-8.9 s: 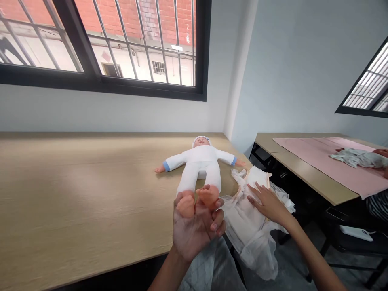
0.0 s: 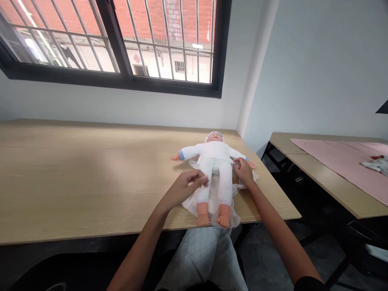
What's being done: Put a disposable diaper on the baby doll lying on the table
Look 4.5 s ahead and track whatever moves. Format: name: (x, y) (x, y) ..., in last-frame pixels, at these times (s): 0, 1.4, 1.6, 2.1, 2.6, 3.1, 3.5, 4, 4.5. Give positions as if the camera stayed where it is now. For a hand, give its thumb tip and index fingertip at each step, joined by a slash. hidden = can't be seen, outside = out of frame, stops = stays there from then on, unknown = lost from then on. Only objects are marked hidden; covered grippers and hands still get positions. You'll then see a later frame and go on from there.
left hand: (206, 178)/(205, 187) (210, 159)/(212, 160) (209, 160)/(213, 161) (209, 160)/(213, 161) (209, 161)/(213, 162) (210, 161)/(212, 161) (207, 160)/(210, 163) (209, 161)/(212, 160) (211, 160)/(214, 161)
right hand: (235, 165)/(233, 163) (216, 160)/(216, 162) (217, 162)/(217, 164) (218, 164)/(217, 164) (218, 166)/(217, 163) (221, 166)/(218, 164) (222, 166)/(222, 167) (218, 162)/(215, 159) (217, 163)/(215, 159)

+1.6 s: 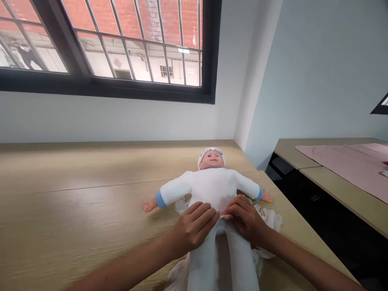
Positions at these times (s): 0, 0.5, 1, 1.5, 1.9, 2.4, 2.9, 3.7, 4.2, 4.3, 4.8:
left hand: (214, 221)/(220, 218) (213, 222)/(220, 219) (213, 221)/(219, 219) (214, 216)/(218, 218) (210, 215)/(215, 221) (212, 213)/(218, 212) (215, 212)/(221, 216) (217, 223)/(221, 224) stops
right hand: (226, 215)/(225, 218) (228, 219)/(226, 219) (228, 220)/(226, 218) (233, 219)/(229, 221) (235, 220)/(237, 226) (228, 214)/(223, 212) (226, 216)/(223, 210) (228, 225)/(228, 232) stops

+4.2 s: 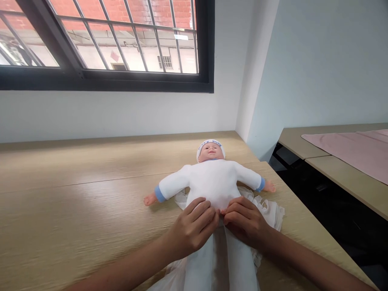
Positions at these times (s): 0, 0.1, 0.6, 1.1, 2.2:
right hand: (226, 219)/(226, 227) (226, 219)/(226, 227) (226, 220)/(227, 228) (228, 220)/(232, 230) (229, 216)/(234, 228)

